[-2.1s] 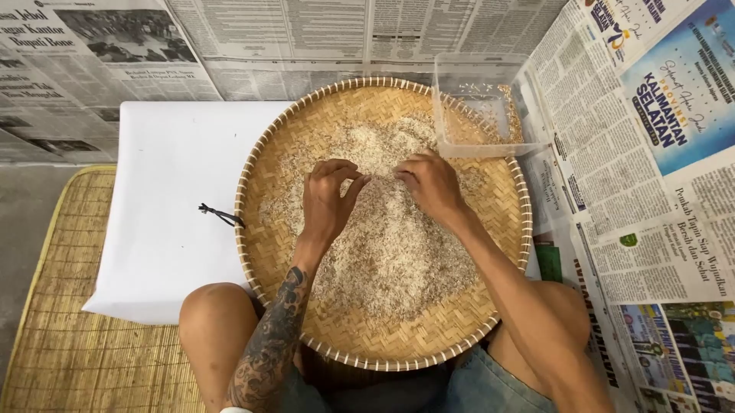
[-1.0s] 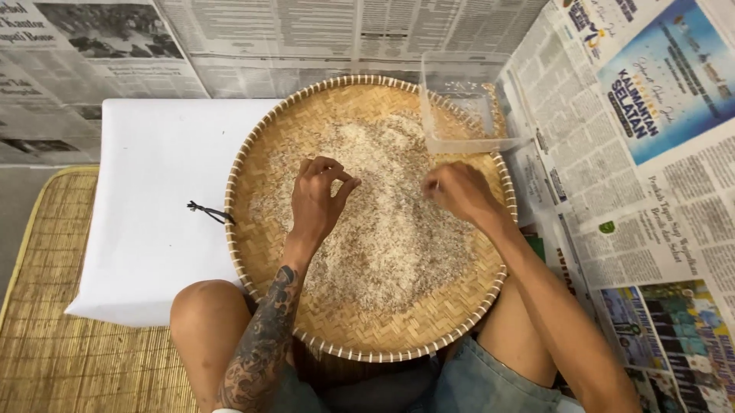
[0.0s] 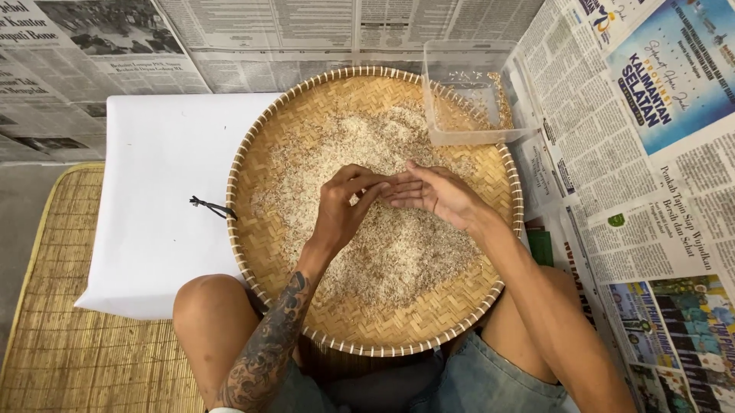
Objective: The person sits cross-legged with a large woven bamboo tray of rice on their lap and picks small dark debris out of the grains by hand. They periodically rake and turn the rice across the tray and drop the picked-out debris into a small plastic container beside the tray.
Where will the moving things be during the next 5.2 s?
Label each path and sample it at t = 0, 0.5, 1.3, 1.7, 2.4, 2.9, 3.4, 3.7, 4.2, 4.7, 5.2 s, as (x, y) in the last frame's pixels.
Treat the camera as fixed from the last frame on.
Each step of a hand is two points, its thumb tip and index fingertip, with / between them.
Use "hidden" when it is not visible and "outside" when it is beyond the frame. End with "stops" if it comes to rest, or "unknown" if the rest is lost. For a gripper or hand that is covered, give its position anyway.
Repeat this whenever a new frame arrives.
left hand: (383, 187)/(388, 180) (370, 180)/(378, 163) (375, 189)/(383, 173) (374, 194)/(379, 175) (407, 211)/(412, 178) (394, 194)/(397, 172) (389, 186)/(391, 176) (388, 187)/(391, 182) (391, 189)/(389, 193) (389, 189)/(387, 189) (381, 184)/(381, 173)
right hand: (413, 165)/(390, 180) (403, 172)/(384, 178) (403, 200)/(405, 145) (448, 118)/(442, 106) (464, 197)/(459, 191) (432, 178)/(428, 169) (409, 180)/(401, 170) (404, 184)/(396, 173) (400, 189)/(393, 181) (408, 174)/(392, 179) (406, 173)/(389, 182)

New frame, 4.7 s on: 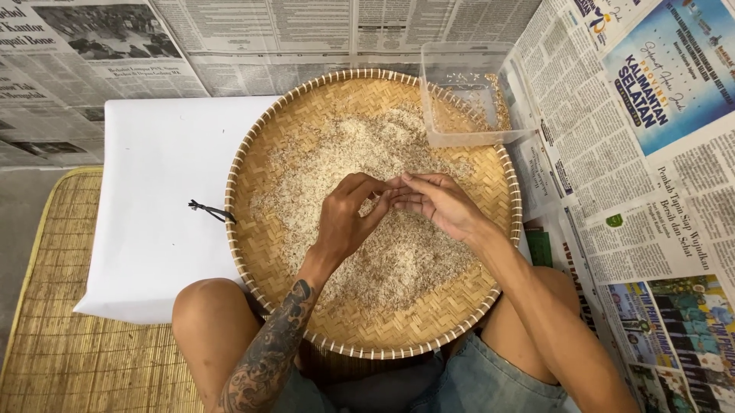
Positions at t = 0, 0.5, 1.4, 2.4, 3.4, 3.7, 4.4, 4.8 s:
left hand: (388, 193)/(386, 193) (379, 188)/(380, 177) (375, 185)/(383, 177) (396, 206)/(392, 204) (357, 190)/(344, 159) (347, 196)/(333, 170) (348, 203)/(333, 177) (346, 197)/(336, 175)
right hand: (407, 178)/(391, 183) (405, 177)/(388, 186) (435, 155)/(401, 179) (442, 150)/(387, 168) (468, 74)/(451, 71) (399, 179)/(391, 163) (401, 143)/(396, 132) (416, 153)/(396, 159)

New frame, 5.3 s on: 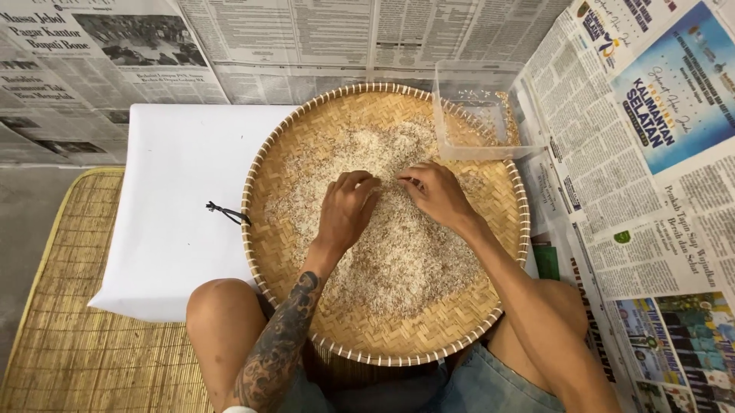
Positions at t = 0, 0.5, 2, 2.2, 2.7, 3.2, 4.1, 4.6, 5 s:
left hand: (375, 193)/(379, 185) (374, 190)/(369, 189) (377, 188)/(377, 187) (377, 189)/(378, 188) (381, 190)/(381, 188) (364, 178)/(363, 177) (362, 178)/(361, 178) (356, 172)/(354, 172) (352, 170)/(351, 171)
right hand: (405, 183)/(396, 178) (403, 187)/(400, 184) (406, 214)/(404, 208) (402, 198)/(399, 196) (414, 182)/(405, 178) (399, 187)/(395, 184) (391, 170)/(390, 181) (371, 172)/(369, 169) (375, 156)/(372, 160)

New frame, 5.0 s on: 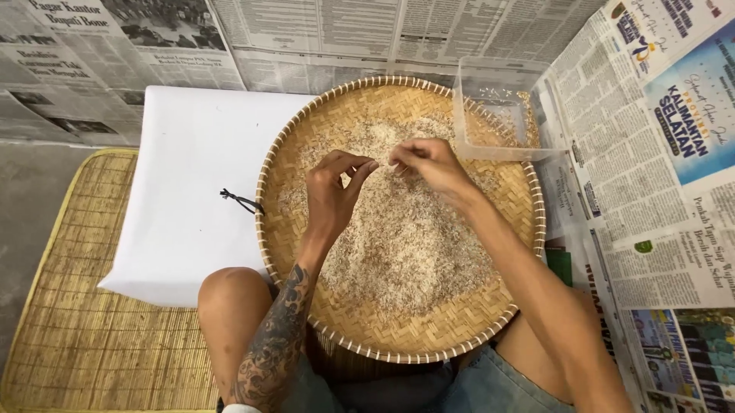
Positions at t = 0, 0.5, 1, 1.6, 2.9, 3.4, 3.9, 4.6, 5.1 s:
left hand: (373, 163)/(372, 164) (402, 188)/(409, 183) (397, 178)/(392, 157) (440, 219)/(444, 204) (345, 169)/(342, 139) (342, 172)/(338, 141) (332, 165)/(325, 135) (336, 168)/(330, 141) (339, 173)/(336, 150)
right hand: (396, 149)/(392, 153) (431, 169)/(404, 179) (524, 73)/(510, 69) (477, 182)/(474, 170) (419, 312)/(385, 293) (373, 178)/(363, 141) (340, 245)/(333, 245) (383, 294)/(355, 278) (370, 181)/(355, 155)

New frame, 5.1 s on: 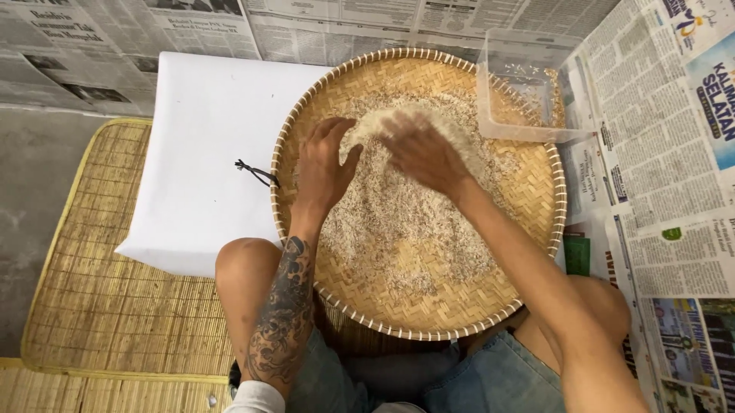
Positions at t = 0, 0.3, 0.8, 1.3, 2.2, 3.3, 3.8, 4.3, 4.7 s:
left hand: (358, 146)/(357, 122) (366, 155)/(363, 130) (408, 172)/(412, 163) (415, 164)/(412, 166) (410, 145)/(410, 144) (412, 165)/(391, 168) (404, 157)/(390, 164) (412, 159)/(409, 158) (406, 159)/(405, 158)
right hand: (387, 158)/(373, 129) (405, 148)/(397, 115) (437, 175)/(434, 172) (435, 162)/(432, 157) (439, 142)/(420, 150) (541, 16)/(547, 64) (515, 55)/(529, 76) (429, 165)/(427, 160) (439, 160)/(436, 158)

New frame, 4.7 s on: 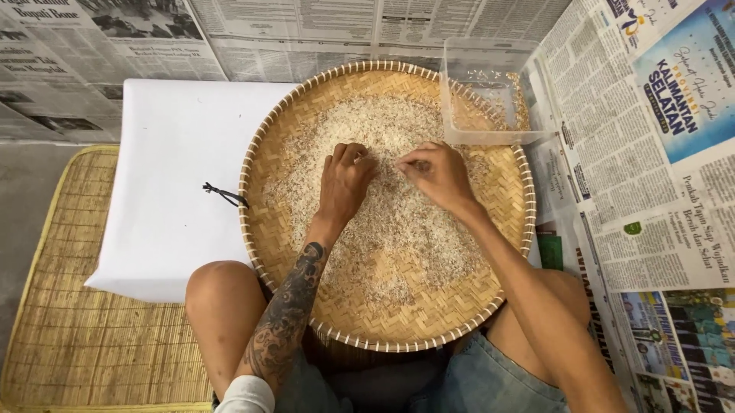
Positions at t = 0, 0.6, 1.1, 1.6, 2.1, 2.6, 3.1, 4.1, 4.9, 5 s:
left hand: (374, 169)/(373, 168) (393, 187)/(391, 185) (382, 167)/(380, 171) (391, 179)/(394, 176) (377, 165)/(365, 148) (384, 180)/(385, 183) (373, 180)/(372, 174) (361, 176)/(362, 169) (381, 173)/(385, 168) (383, 172)/(389, 167)
right hand: (405, 167)/(402, 166) (410, 181)/(409, 174) (418, 166)/(406, 163) (412, 170)/(395, 174) (472, 102)/(444, 109) (471, 171)/(461, 175) (452, 153)/(462, 127) (435, 156)/(427, 150) (420, 163)/(413, 158) (423, 160)/(414, 158)

